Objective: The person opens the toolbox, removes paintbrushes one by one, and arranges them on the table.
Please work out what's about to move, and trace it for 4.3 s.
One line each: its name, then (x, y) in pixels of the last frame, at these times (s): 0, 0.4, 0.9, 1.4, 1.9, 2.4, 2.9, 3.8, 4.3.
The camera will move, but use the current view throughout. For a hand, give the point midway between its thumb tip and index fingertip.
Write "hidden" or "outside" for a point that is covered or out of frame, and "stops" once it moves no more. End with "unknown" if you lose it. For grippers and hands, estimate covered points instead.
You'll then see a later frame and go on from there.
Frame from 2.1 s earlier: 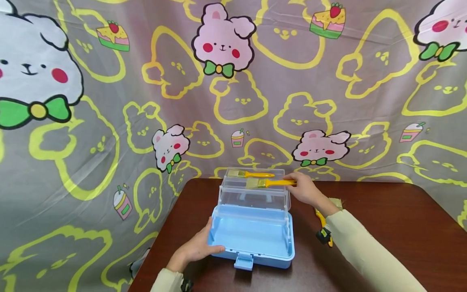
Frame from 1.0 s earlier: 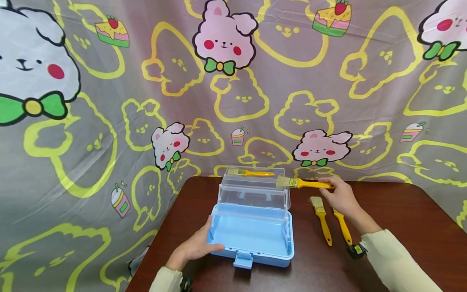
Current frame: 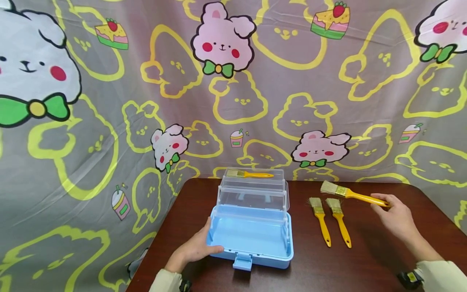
wide yellow-handled paintbrush: (352, 195) (368, 202) (377, 210) (373, 214) (369, 216) (365, 217) (361, 218) stops
right hand: (373, 201) (389, 210) (399, 217) (391, 224) (386, 230) (380, 236) (372, 239) (364, 239) (363, 237)

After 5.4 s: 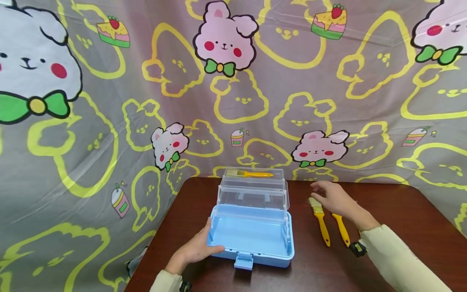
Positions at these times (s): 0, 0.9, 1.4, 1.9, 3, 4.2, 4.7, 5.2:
right hand: (312, 193) (276, 176) (270, 175) (267, 175) (266, 178) (264, 177) (261, 178) (257, 179)

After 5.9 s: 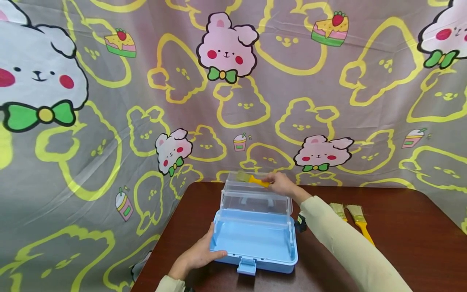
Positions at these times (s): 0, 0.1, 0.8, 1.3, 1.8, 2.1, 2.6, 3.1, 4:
yellow-handled paintbrush: (255, 180) (256, 180) (269, 178) (280, 180) (297, 183) (310, 186) (341, 197) (370, 208) (392, 224)
right hand: (264, 185) (265, 185) (280, 184) (296, 187) (314, 192) (328, 196) (360, 208) (390, 224) (413, 240)

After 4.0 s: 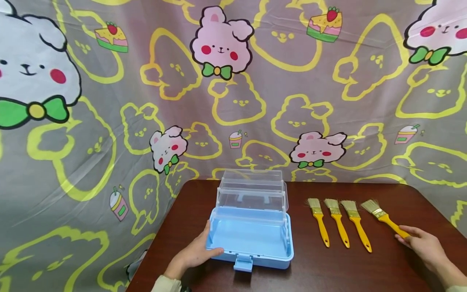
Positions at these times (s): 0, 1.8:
right hand: (406, 234) (386, 241)

